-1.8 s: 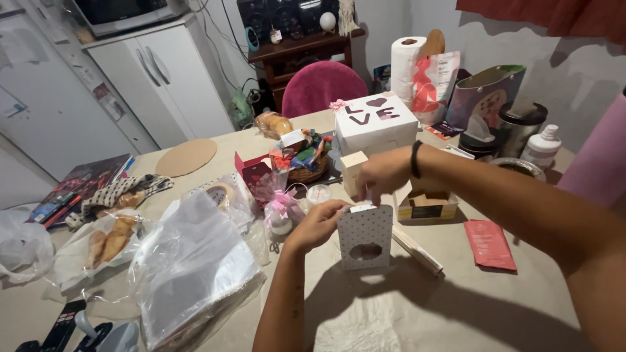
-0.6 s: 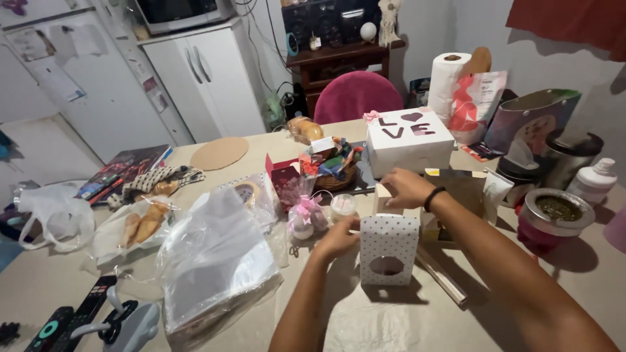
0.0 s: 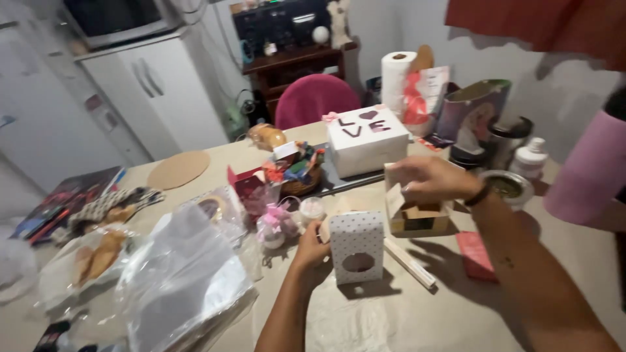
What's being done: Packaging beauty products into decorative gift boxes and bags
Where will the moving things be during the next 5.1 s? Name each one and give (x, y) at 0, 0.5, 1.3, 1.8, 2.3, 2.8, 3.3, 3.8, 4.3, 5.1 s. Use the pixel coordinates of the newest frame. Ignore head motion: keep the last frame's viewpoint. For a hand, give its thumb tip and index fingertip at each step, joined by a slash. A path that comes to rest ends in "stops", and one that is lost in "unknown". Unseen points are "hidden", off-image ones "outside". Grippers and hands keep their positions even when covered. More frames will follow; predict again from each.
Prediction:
white polka-dot gift box with window: (357, 247) (357, 247) (365, 252) (361, 257) (381, 250) (407, 246) (408, 257) (389, 260) (362, 269) (364, 272)
white cosmetic tube: hidden hidden (404, 138) (375, 197) (409, 198) (452, 218) (454, 234) hidden hidden hidden
left hand: (348, 242)/(333, 227) (328, 254)/(315, 240) (350, 241)/(348, 238) (345, 256)/(343, 245) (375, 231)/(378, 222) (415, 235)/(417, 225) (406, 240)/(412, 230) (377, 247)/(378, 238) (338, 261)/(342, 252) (342, 260)/(344, 252)
right hand: (403, 193)/(387, 168) (440, 154)/(441, 155) (429, 118)/(424, 110) (389, 168)/(388, 166) (421, 186)/(422, 179) (463, 216)/(460, 213) (446, 227)/(443, 227) (386, 219)/(389, 218) (340, 238)/(342, 241) (344, 240)/(346, 241)

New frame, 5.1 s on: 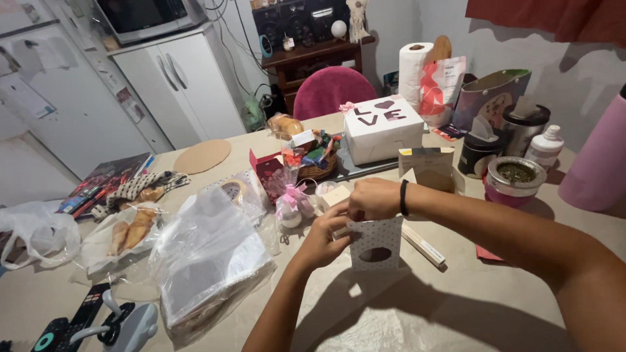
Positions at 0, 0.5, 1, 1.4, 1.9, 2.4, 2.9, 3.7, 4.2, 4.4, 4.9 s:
white polka-dot gift box with window: (376, 244) (371, 232) (361, 204) (367, 218) (370, 221) (371, 226) (374, 228) (388, 210) (393, 219) (394, 220) (386, 227)
left hand: (356, 237)/(359, 229) (369, 253)/(361, 228) (364, 228)/(357, 205) (357, 213)/(334, 199) (353, 211)/(347, 207) (363, 218)/(355, 198) (366, 229)/(360, 205) (371, 216)/(369, 200) (378, 218)/(372, 205) (380, 223)/(375, 208) (377, 237)/(375, 215)
right hand: (358, 221)/(360, 223) (374, 188)/(365, 178) (380, 232)/(370, 203) (382, 216)/(389, 192) (381, 205)/(384, 202) (375, 216)/(379, 188) (373, 221)/(373, 210) (401, 228)/(406, 225) (409, 237)/(410, 237) (414, 244)/(412, 238) (397, 251)/(413, 244)

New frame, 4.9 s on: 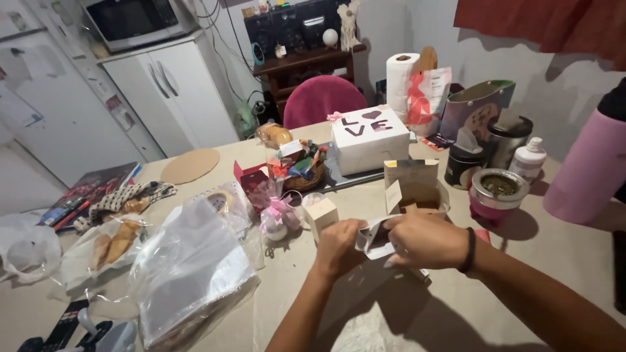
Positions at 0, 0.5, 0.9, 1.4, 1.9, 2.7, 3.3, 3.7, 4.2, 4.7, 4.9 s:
white polka-dot gift box with window: (377, 238) (359, 232) (360, 236) (355, 236) (354, 237) (362, 235) (370, 247) (366, 247) (355, 243) stops
left hand: (368, 248)/(366, 225) (358, 255)/(351, 220) (352, 255)/(354, 222) (352, 251)/(353, 220) (353, 252)/(352, 220) (363, 254)/(363, 221) (360, 257)/(363, 226) (360, 256)/(363, 228) (352, 254)/(361, 230) (360, 252)/(359, 227) (360, 249)/(350, 233)
right hand: (387, 264)/(403, 256) (347, 262)/(379, 251) (349, 283)/(381, 266) (350, 277)/(385, 265) (349, 279)/(381, 258) (346, 264)/(348, 242) (355, 270)/(386, 267) (382, 250)/(391, 253) (363, 271)/(372, 255) (356, 274)/(365, 248) (363, 261)/(363, 241)

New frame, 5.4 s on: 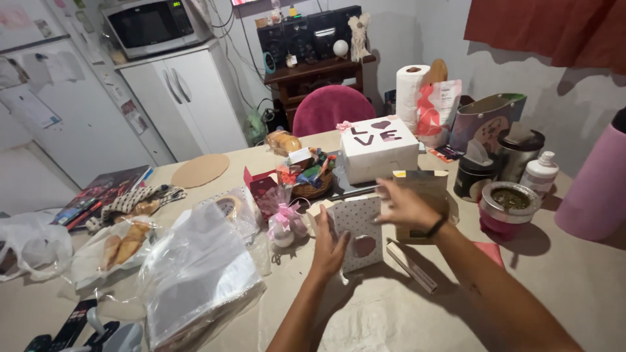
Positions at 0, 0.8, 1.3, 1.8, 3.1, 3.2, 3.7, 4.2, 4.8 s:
white polka-dot gift box with window: (358, 235) (358, 238) (357, 243) (358, 242) (363, 248) (362, 241) (364, 243) stops
left hand: (347, 232)/(321, 204) (346, 232)/(337, 229) (351, 245)/(346, 221) (346, 230)/(340, 221) (348, 235)/(344, 218) (350, 238)/(346, 222) (348, 235)/(342, 226) (353, 243)/(347, 226) (347, 230)/(350, 218)
right hand: (375, 223)/(376, 180) (366, 227)/(373, 222) (361, 241)/(362, 201) (359, 225)/(360, 219) (368, 224)/(366, 217) (363, 225)/(359, 215) (372, 225)/(372, 223) (375, 244)/(365, 226) (367, 230)/(362, 215)

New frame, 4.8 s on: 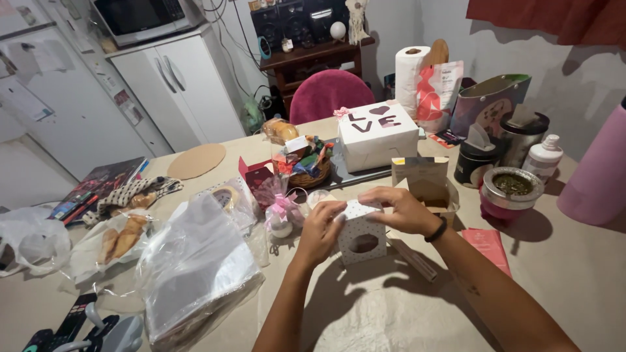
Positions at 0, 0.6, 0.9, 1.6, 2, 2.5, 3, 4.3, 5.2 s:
white polka-dot gift box with window: (362, 233) (371, 235) (377, 234) (381, 233) (387, 230) (383, 232) (381, 233) (374, 241) (339, 213)
left hand: (344, 216)/(347, 204) (373, 243)/(357, 214) (369, 236)/(366, 218) (390, 240)/(352, 201) (406, 244)/(358, 204) (409, 246)/(359, 207) (373, 240)/(367, 205) (365, 227)/(358, 210) (304, 185)/(309, 184)
right hand: (365, 216)/(359, 201) (380, 212)/(363, 204) (387, 211)/(378, 203) (390, 227)/(373, 205) (384, 219)/(376, 202) (377, 218)/(374, 208) (384, 194)/(371, 193) (375, 219)/(368, 207) (359, 238)/(349, 226)

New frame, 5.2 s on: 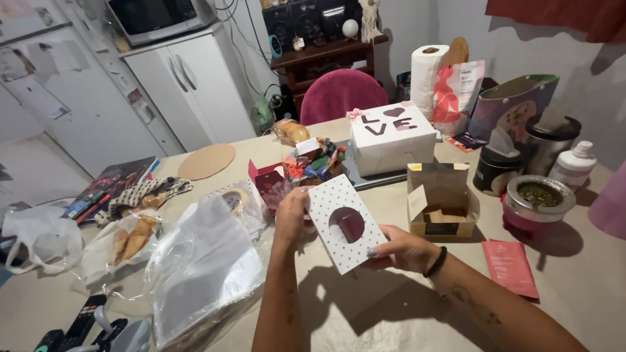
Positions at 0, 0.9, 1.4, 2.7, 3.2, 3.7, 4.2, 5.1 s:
white polka-dot gift box with window: (345, 224) (341, 227) (346, 222) (379, 226) (377, 226) (375, 226) (369, 232) (365, 238)
open yellow and black cardboard box: (440, 202) (440, 202) (440, 202) (438, 195) (433, 194) (414, 205) stops
pack of clear cellophane bags: (205, 269) (205, 269) (205, 269) (205, 269) (205, 269) (205, 269) (205, 269) (235, 256)
left hand: (310, 194)/(315, 192) (305, 192)/(316, 186) (308, 197)/(318, 186) (365, 218)/(372, 200) (369, 214)/(372, 199) (372, 209)/(370, 193) (354, 207)/(352, 182) (218, 259)/(220, 247)
right hand: (366, 253)/(355, 238) (358, 267)/(351, 235) (366, 253)/(358, 231) (450, 215)/(452, 211) (452, 209)/(452, 203) (375, 239)/(374, 198) (379, 242)/(376, 199) (252, 278)/(259, 256)

